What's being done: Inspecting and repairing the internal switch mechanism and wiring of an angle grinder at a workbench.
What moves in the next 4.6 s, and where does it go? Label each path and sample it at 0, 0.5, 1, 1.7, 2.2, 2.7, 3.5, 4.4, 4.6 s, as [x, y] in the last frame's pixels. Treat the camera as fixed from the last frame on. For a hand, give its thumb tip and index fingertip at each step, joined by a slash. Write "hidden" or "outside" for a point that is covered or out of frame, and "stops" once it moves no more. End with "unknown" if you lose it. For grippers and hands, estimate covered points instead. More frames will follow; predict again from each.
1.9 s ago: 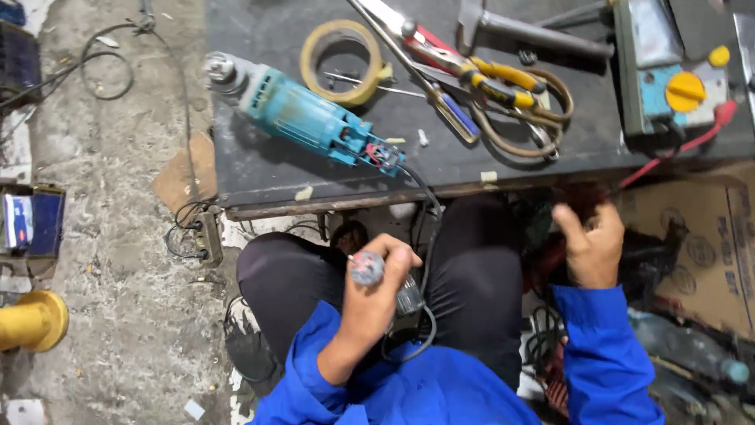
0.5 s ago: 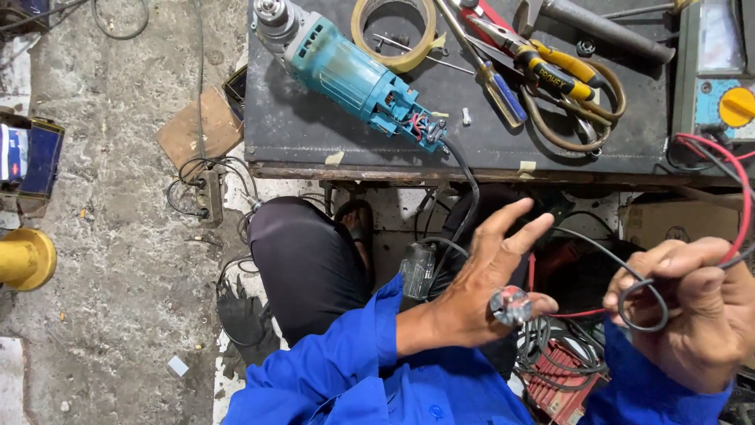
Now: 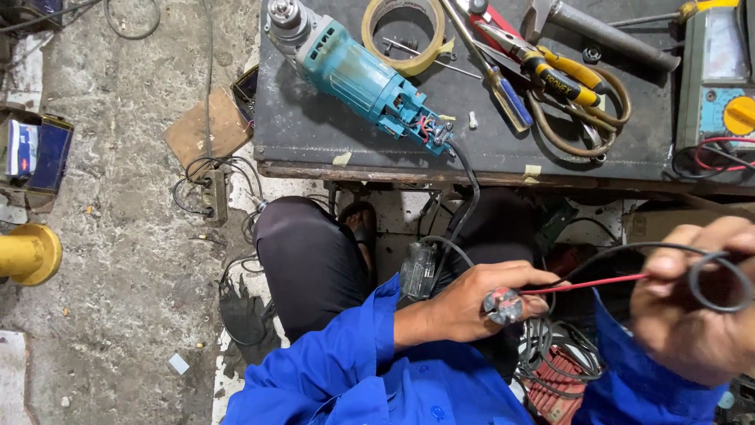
grey power plug with black cord: [503, 307] [441, 263] [453, 269] [424, 262] [440, 269] [460, 315] [423, 257] [413, 244] [424, 242]
red multimeter probe: hidden hidden [681, 256] [519, 229] [446, 217] [485, 272] [426, 215] [582, 190] [485, 223]
black multimeter probe: hidden hidden hidden hidden hidden hidden [456, 253] [572, 218] [503, 243]
left hand: [539, 306]/[558, 279] [488, 249]/[509, 259] [498, 257]/[507, 258] [471, 255]/[496, 253] [492, 270]/[502, 281] [502, 313]/[516, 317] [467, 251]/[478, 269] [452, 236]/[452, 222] [459, 237]/[453, 219]
right hand: outside/[735, 244] outside/[735, 193] [537, 291]/[509, 263] unknown

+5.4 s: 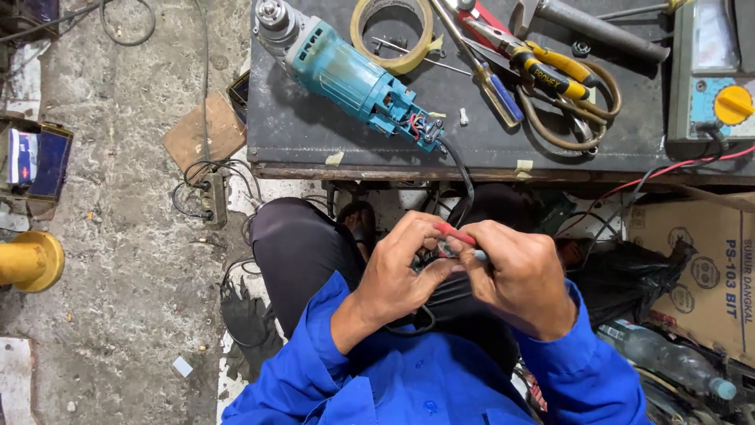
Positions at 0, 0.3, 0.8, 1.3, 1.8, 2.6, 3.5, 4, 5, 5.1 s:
grey power plug with black cord: [448, 246] [442, 234] [418, 222] [416, 222] [418, 218] [439, 229] [439, 232] [420, 230] [436, 225] [439, 223]
red multimeter probe: [455, 234] [517, 214] [474, 213] [449, 229] [462, 243] [466, 256] [472, 261] [462, 259] [477, 254] [480, 254]
black multimeter probe: [480, 255] [527, 246] [519, 246] [494, 258] [534, 237] [468, 226] [473, 231] [471, 231] [488, 227] [488, 226]
left hand: [464, 260]/[455, 234] [458, 245]/[453, 222] [407, 210]/[427, 213] [406, 212]/[427, 204] [426, 228]/[431, 215] [447, 246]/[452, 234] [445, 246]/[450, 241] [425, 243]/[432, 237] [441, 238]/[446, 233] [444, 237]/[450, 231]
right hand: [458, 241]/[458, 249] [497, 212]/[492, 220] [485, 229]/[481, 216] [462, 237]/[452, 227] [501, 223]/[505, 191] [464, 229]/[464, 218] [485, 231]/[489, 213] [749, 26]/outside outside outside

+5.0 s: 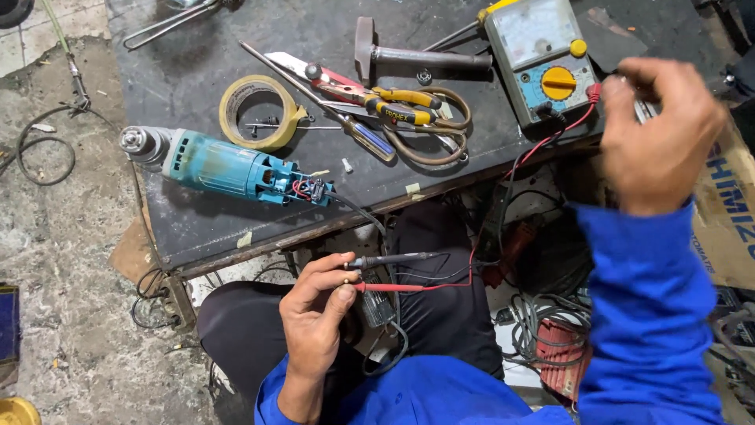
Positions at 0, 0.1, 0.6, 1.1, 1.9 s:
red multimeter probe: [389, 287] [390, 286] [367, 281] [376, 285] [383, 284]
black multimeter probe: [390, 259] [390, 258] [365, 256] [362, 262] [370, 264]
right hand: [613, 80]/[617, 70] [572, 116]/[571, 107] [375, 280]/[372, 254] [360, 289]/[355, 254] [371, 288]/[371, 253]

